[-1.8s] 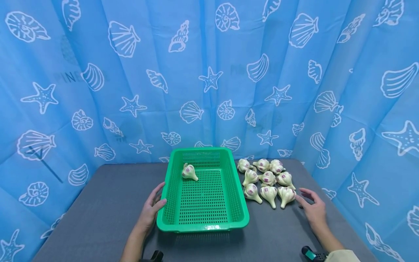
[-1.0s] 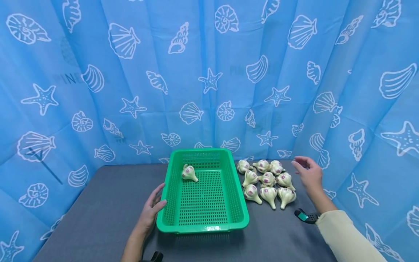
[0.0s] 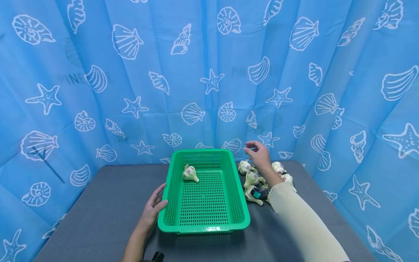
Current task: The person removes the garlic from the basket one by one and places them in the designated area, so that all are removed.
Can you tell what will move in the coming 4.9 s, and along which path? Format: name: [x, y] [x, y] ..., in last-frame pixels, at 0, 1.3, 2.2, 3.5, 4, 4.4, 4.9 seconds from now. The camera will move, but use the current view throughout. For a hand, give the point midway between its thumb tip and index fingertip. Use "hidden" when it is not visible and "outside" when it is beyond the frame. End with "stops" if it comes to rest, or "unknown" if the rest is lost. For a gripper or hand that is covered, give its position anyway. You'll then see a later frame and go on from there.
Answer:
white garlic bulb: [190, 173] [190, 173] [188, 174] [188, 190] [189, 190] [193, 183] [196, 177]
right hand: [248, 146] [202, 163] [191, 177] [189, 193] [190, 194] [193, 187] [194, 179]

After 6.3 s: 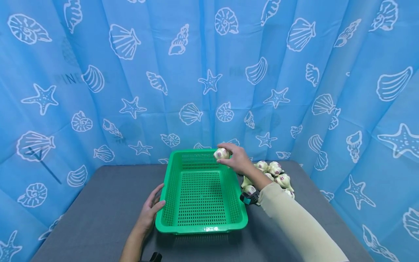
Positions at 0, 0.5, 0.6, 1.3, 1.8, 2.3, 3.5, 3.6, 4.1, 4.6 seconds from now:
white garlic bulb: [222, 154] [231, 151] [233, 151] [250, 149] [264, 151] [280, 156] [305, 191] [306, 192] [305, 197] [305, 198]
right hand: [221, 154] [231, 150] [232, 149] [250, 146] [264, 148] [282, 152] [310, 186] [311, 188] [313, 192] [313, 196]

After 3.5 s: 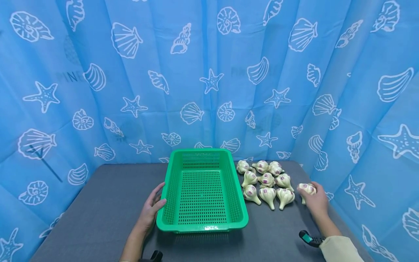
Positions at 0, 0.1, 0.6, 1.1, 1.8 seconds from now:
right hand: [311, 185] [311, 188] [313, 192] [313, 196] [316, 197]

